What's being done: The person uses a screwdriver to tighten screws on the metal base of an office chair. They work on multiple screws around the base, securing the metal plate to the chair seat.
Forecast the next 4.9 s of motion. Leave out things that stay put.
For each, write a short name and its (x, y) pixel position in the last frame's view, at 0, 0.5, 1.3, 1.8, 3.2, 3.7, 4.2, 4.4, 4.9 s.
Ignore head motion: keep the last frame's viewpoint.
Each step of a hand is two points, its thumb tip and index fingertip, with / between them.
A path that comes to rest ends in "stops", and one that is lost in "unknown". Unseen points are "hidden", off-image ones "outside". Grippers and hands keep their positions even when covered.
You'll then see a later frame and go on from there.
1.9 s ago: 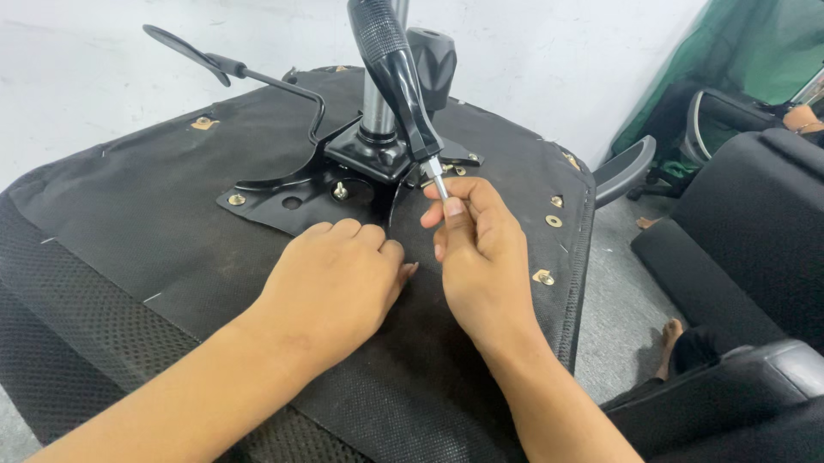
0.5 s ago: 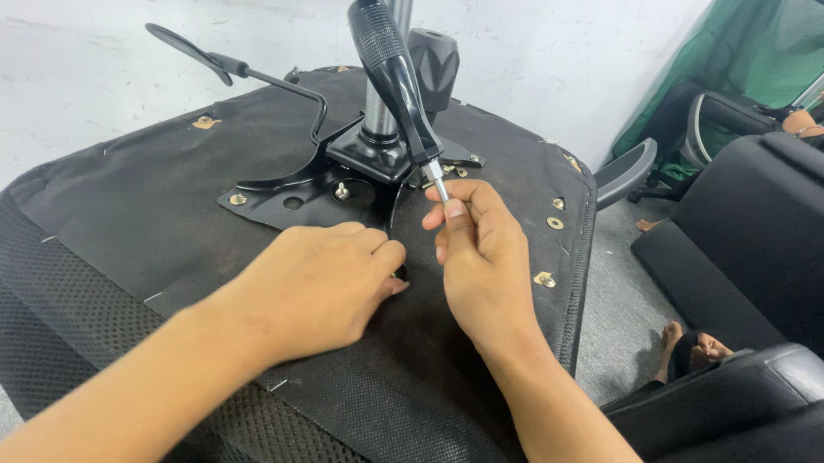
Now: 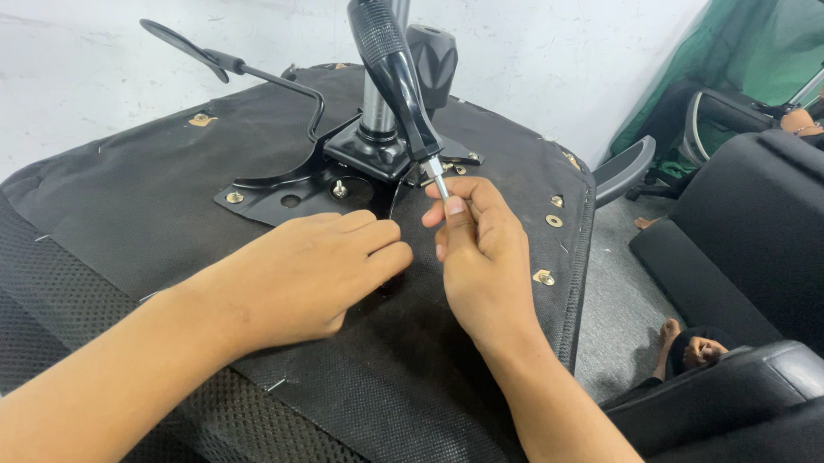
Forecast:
black-handled screwdriver: (417, 129) (428, 125) (488, 132) (479, 132) (440, 128) (446, 134) (448, 138) (445, 140) (427, 146)
left hand: (357, 285)/(384, 273) (394, 288)/(391, 270) (394, 289)/(374, 281) (390, 292)/(369, 279) (401, 246)/(406, 208) (412, 256)/(411, 204) (405, 252)/(397, 250) (399, 254)/(403, 250) (412, 257)/(394, 240)
right hand: (449, 197)/(431, 195) (451, 192)/(433, 185) (440, 196)/(429, 186) (432, 198)/(424, 191) (409, 206)/(405, 164) (410, 212)/(416, 198) (417, 201)/(407, 161) (414, 205)/(415, 177) (404, 210)/(401, 192)

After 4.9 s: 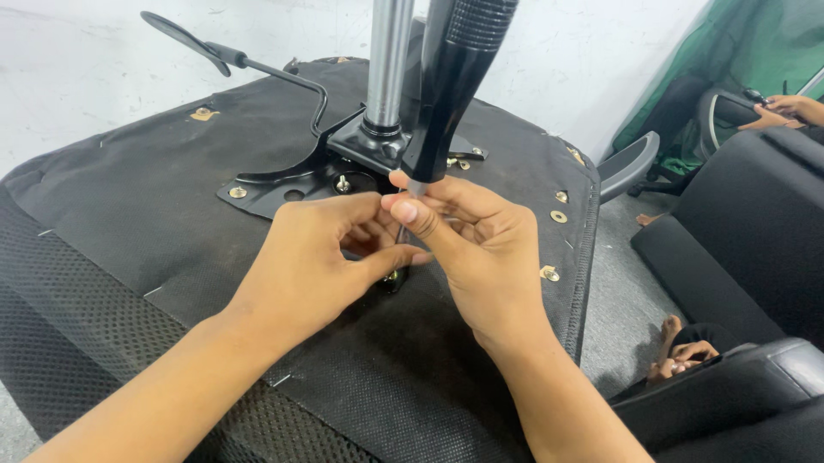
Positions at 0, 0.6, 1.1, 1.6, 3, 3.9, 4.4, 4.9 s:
black-handled screwdriver: (431, 141) (432, 143) (439, 146) (436, 146) (434, 143) (425, 136) (430, 137) (461, 141)
left hand: (415, 255)/(397, 237) (400, 246)/(409, 241) (394, 241)/(410, 240) (411, 250)/(403, 238) (400, 252)/(406, 235) (409, 266)/(399, 255) (401, 249)/(400, 246) (398, 250)/(401, 247)
right hand: (407, 207)/(404, 189) (396, 206)/(405, 195) (403, 208)/(393, 202) (399, 207)/(410, 214) (393, 212)/(411, 220) (411, 209)/(391, 203) (408, 209)/(400, 209) (414, 201)/(389, 178)

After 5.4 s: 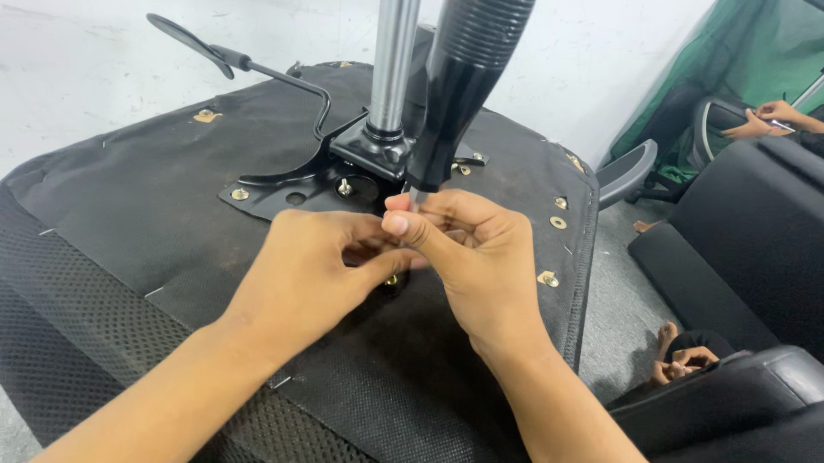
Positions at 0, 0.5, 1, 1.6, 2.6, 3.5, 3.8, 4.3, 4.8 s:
black-handled screwdriver: (438, 152) (418, 150) (432, 153) (434, 153) (431, 152) (451, 158) (417, 164) (465, 159) (440, 145)
left hand: (410, 251)/(399, 243) (382, 253)/(389, 256) (407, 255)/(401, 245) (398, 248)/(407, 247) (411, 277)/(400, 256) (399, 258)/(403, 254) (407, 260)/(395, 249) (404, 261)/(404, 253) (412, 264)/(395, 256)
right hand: (402, 218)/(400, 211) (407, 211)/(383, 195) (405, 215)/(418, 202) (419, 207)/(392, 186) (409, 216)/(399, 216) (409, 216)/(384, 195) (386, 228)/(385, 233) (403, 207)/(399, 204) (413, 211)/(398, 198)

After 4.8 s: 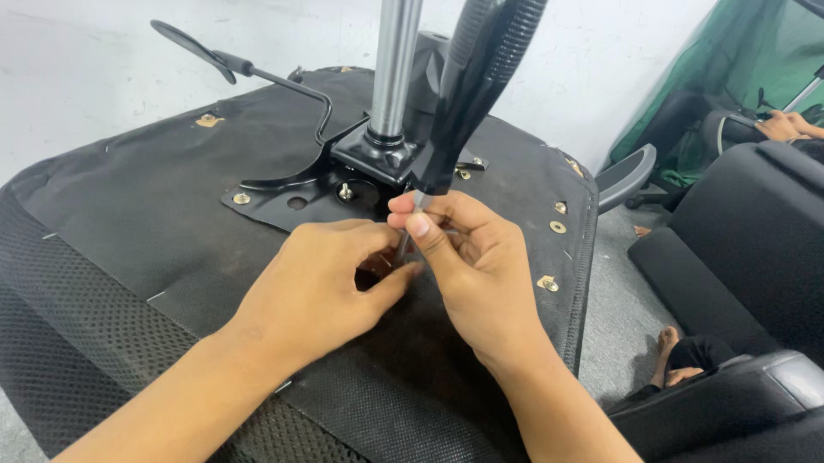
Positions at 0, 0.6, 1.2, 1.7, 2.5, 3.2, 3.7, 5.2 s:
black-handled screwdriver: (440, 154) (434, 162) (433, 159) (459, 157) (438, 162) stops
left hand: (412, 270)/(395, 262) (420, 259)/(419, 247) (386, 262)/(406, 256) (405, 270)/(396, 259) (425, 277)/(416, 239) (404, 267)/(393, 271) (398, 262)/(404, 263) (397, 261)/(396, 266)
right hand: (414, 218)/(399, 206) (402, 227)/(416, 228) (409, 221)/(404, 181) (417, 216)/(416, 204) (409, 220)/(402, 205) (403, 213)/(425, 220) (411, 220)/(399, 201) (421, 212)/(398, 184)

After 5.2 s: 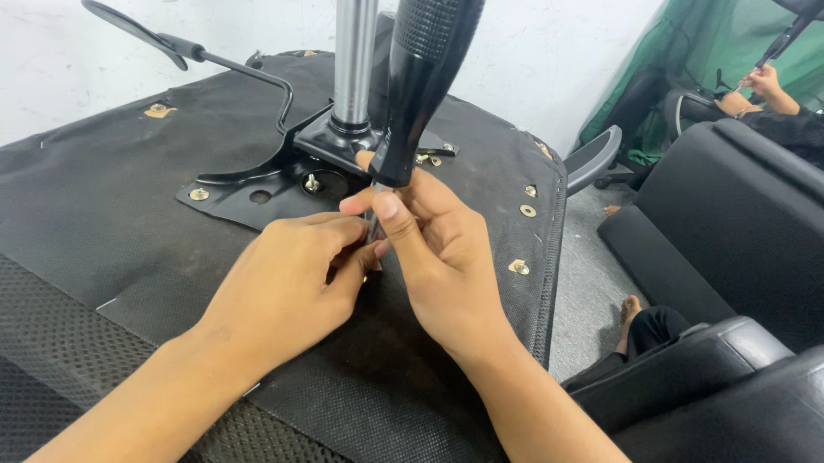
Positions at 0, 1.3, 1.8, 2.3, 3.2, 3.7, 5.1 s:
black-handled screwdriver: (399, 147) (396, 147) (396, 143) (396, 141) (390, 128) (389, 125) (400, 137)
left hand: (366, 250)/(366, 255) (363, 242)/(379, 241) (385, 247)/(373, 227) (373, 249)/(380, 244) (370, 249)/(376, 248) (362, 241)/(375, 249) (377, 248)/(368, 249)
right hand: (387, 198)/(363, 170) (379, 200)/(370, 189) (377, 198)/(369, 191) (368, 197)/(375, 210) (376, 155)/(360, 140) (389, 130)/(342, 124) (372, 188)/(384, 150)

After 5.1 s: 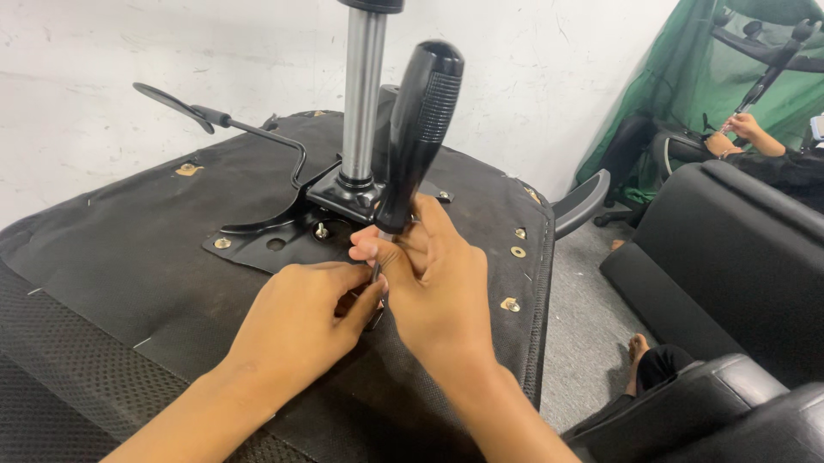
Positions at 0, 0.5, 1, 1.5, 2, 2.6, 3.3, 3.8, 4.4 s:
black-handled screwdriver: (398, 193) (378, 190) (390, 187) (457, 209) (532, 247) (469, 294) (469, 298) (468, 299) (511, 293)
brass washer: hidden hidden hidden hidden (420, 244) (430, 245) (430, 245) (430, 245) (431, 262)
left hand: (380, 289)/(372, 289) (378, 292)/(371, 283) (380, 289)/(372, 282) (386, 301)/(373, 274) (374, 293)/(358, 256) (347, 287)/(262, 243) (354, 292)/(271, 233) (349, 289)/(271, 230) (371, 291)/(375, 272)
right hand: (374, 238)/(384, 205) (355, 238)/(390, 204) (374, 215)/(370, 188) (405, 221)/(432, 203) (518, 215)/(486, 217) (431, 298)/(439, 255) (430, 302)/(439, 256) (430, 300)/(441, 258) (455, 288)/(461, 260)

